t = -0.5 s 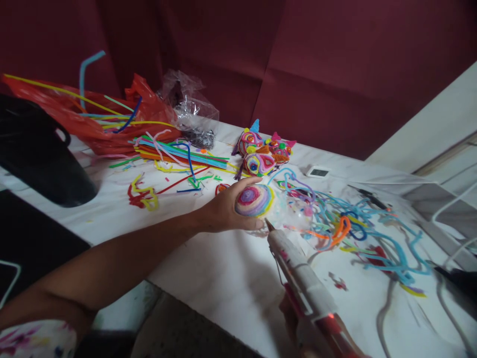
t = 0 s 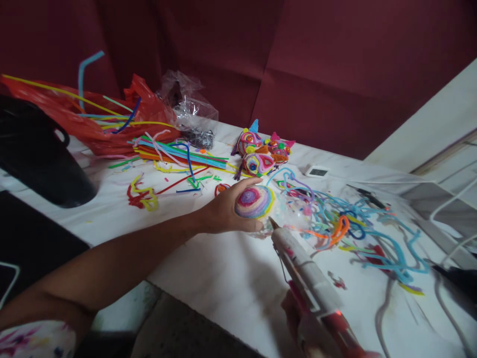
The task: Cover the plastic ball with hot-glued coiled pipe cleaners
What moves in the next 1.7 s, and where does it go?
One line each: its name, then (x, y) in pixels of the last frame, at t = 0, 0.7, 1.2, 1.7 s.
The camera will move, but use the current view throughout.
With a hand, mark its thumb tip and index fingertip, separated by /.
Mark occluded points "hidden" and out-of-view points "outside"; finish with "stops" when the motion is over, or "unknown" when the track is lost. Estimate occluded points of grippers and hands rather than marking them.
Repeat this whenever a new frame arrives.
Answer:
white hot glue gun: hidden (328, 283) (351, 286) (362, 287)
left hand: (266, 233)/(263, 181) (269, 225)/(259, 183) (267, 223)/(258, 182) (264, 222)/(259, 181)

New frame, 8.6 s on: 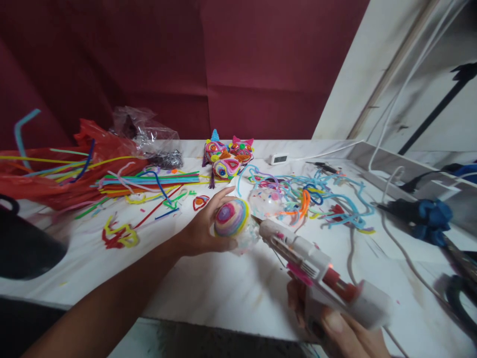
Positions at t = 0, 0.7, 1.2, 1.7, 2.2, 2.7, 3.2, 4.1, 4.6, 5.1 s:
clear plastic ball with rainbow coils: (236, 222) (237, 225) (228, 205) (218, 193) (223, 200) (224, 202) (230, 210) stops
white hot glue gun: hidden hidden (297, 282) (242, 252) (251, 268) stops
left hand: (240, 250)/(232, 186) (241, 256)/(234, 187) (234, 221)/(218, 174) (228, 204)/(206, 167) (233, 209)/(214, 172) (232, 212)/(215, 175) (237, 226)/(222, 180) (238, 230)/(224, 182) stops

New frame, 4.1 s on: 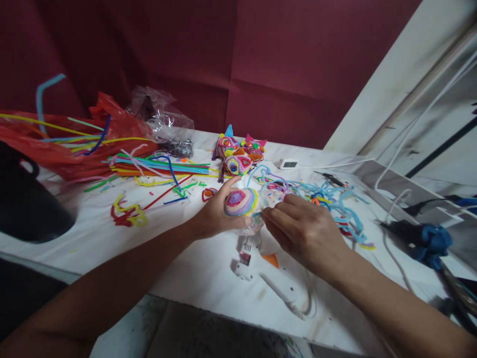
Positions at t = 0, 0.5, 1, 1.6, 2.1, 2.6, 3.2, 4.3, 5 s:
clear plastic ball with rainbow coils: (243, 206) (241, 206) (241, 206) (242, 208) (244, 213) (248, 222) (248, 229) (232, 228) (213, 229)
left hand: (253, 224)/(239, 177) (252, 225)/(240, 178) (248, 223)/(239, 177) (246, 226)/(239, 173) (247, 234)/(244, 175) (242, 245)/(250, 183) (241, 253)/(256, 190) (212, 245)/(248, 197) (201, 246)/(229, 203)
right hand: (269, 212)/(266, 226) (268, 210)/(270, 229) (263, 212)/(267, 232) (271, 199)/(261, 208) (271, 201)/(262, 210) (272, 206)/(270, 213) (271, 218)/(270, 223) (245, 222)/(247, 223) (226, 220)/(228, 223)

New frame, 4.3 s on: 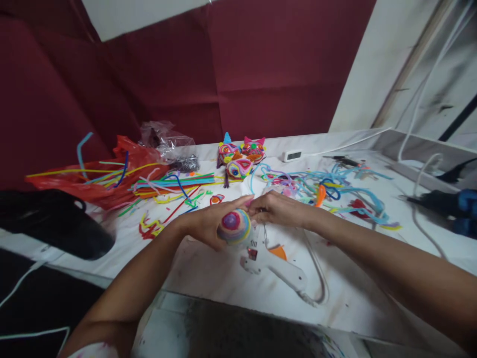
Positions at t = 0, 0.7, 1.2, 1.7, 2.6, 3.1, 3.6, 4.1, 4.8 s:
clear plastic ball with rainbow coils: (236, 228) (221, 231) (221, 230) (221, 231) (221, 231) (221, 232) (221, 230) (221, 232) (218, 223)
left hand: (220, 245)/(247, 197) (213, 248)/(233, 205) (214, 247)/(231, 209) (213, 246)/(229, 217) (215, 246)/(228, 222) (215, 247)/(228, 221) (211, 245)/(225, 218) (219, 246)/(222, 227) (218, 238)/(219, 218)
right hand: (249, 221)/(251, 222) (233, 222)/(236, 224) (233, 224)/(238, 225) (235, 227)/(242, 228) stops

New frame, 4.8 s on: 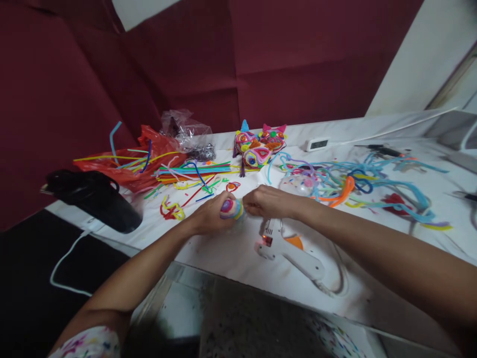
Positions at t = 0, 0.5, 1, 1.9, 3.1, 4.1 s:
clear plastic ball with rainbow coils: (233, 209) (227, 209) (227, 208) (227, 206) (220, 195) (215, 194)
light blue pipe cleaner: hidden hidden (268, 171) (261, 169) hidden (230, 175)
right hand: (249, 208)/(251, 214) (243, 211)/(244, 217) (238, 206)/(234, 200) (234, 207)/(241, 210) (214, 198)/(236, 180) (279, 237)/(274, 233)

